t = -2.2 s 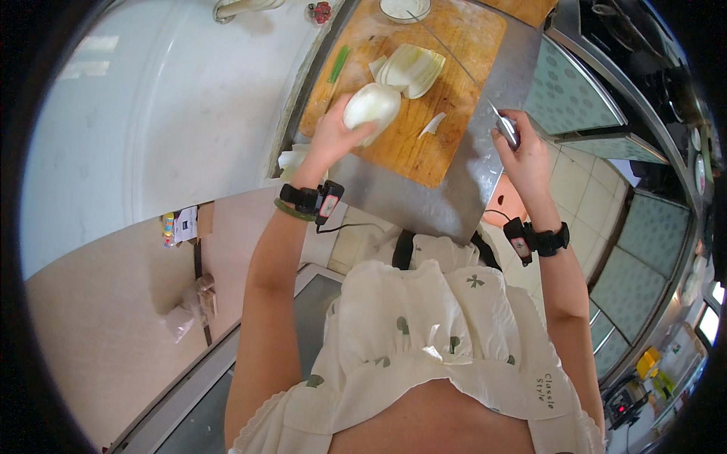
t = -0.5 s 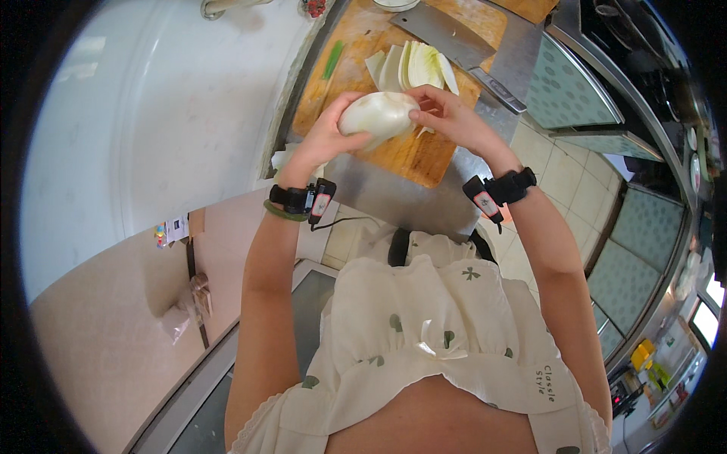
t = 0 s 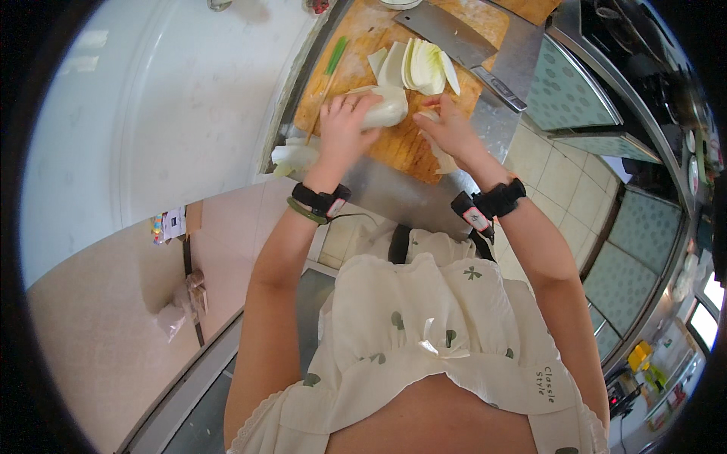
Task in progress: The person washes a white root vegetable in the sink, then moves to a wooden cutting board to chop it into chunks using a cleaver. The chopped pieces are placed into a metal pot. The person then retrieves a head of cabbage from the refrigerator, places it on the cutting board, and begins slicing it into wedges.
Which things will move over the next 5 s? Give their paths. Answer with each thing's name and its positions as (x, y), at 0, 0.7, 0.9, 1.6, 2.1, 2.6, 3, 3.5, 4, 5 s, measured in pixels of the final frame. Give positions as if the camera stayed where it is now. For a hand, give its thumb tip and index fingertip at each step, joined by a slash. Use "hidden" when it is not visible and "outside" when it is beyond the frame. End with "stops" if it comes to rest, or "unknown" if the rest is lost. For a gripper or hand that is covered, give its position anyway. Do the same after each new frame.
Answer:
napa cabbage half: (382, 107) (381, 109) (380, 108) (373, 96) (377, 107) (381, 111) (358, 108) (373, 105) (349, 115) (349, 115)
pale outer cabbage leaves: (441, 150) (426, 157) (407, 154) (399, 119) (420, 136) (404, 139) (402, 124) (424, 128) (352, 157) (368, 173)
left hand: (374, 129)/(377, 100) (383, 128)/(381, 110) (385, 131)/(381, 106) (381, 111)/(369, 87) (380, 127)/(371, 92) (378, 132)/(378, 98) (360, 125)/(352, 92) (374, 127)/(384, 95) (344, 159)/(347, 145) (357, 169)/(356, 162)
right hand: (409, 116)/(424, 106) (397, 129)/(413, 116) (406, 130)/(413, 112) (413, 98)/(405, 90) (388, 116)/(401, 88) (411, 111)/(406, 94) (421, 102)/(408, 90) (438, 105)/(440, 66) (352, 137)/(344, 107) (414, 164)/(411, 148)

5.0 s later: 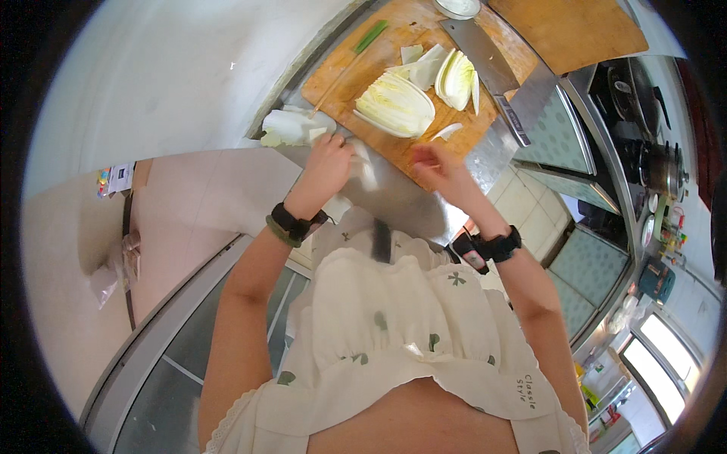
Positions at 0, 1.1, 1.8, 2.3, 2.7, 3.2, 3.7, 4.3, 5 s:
steel cleaver: (488, 66) (485, 64) (456, 107) (445, 108) (429, 74) (426, 71) (421, 73) (421, 67) (416, 68)
napa cabbage half: (395, 106) (411, 107) (415, 94) (418, 90) (411, 86) (412, 87) (405, 88) stops
left hand: (349, 157)/(350, 150) (384, 127)/(403, 90) (393, 105)/(390, 74) (393, 101)/(388, 74) (391, 94)/(385, 71) (394, 106)/(388, 62) (392, 110)/(391, 75) (393, 114)/(391, 72) (391, 118)/(396, 80)
right hand: (418, 169)/(416, 151) (497, 109)/(507, 89) (471, 173)/(480, 162) (454, 170)/(465, 161) (442, 131)/(452, 122) (434, 128)/(447, 122) (423, 133)/(440, 128) (428, 124)/(443, 118) (424, 117)/(441, 114)

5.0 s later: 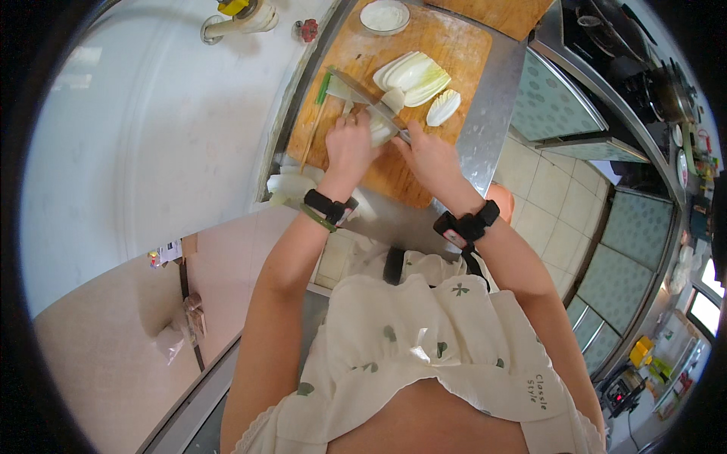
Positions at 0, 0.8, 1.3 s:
steel cleaver: (368, 100) (482, 87) (464, 55)
left hand: (374, 149)/(364, 114) (360, 144)/(369, 97) (333, 165)/(310, 129)
right hand: (394, 141)/(411, 132) (493, 143)/(501, 131) (474, 93)/(484, 79)

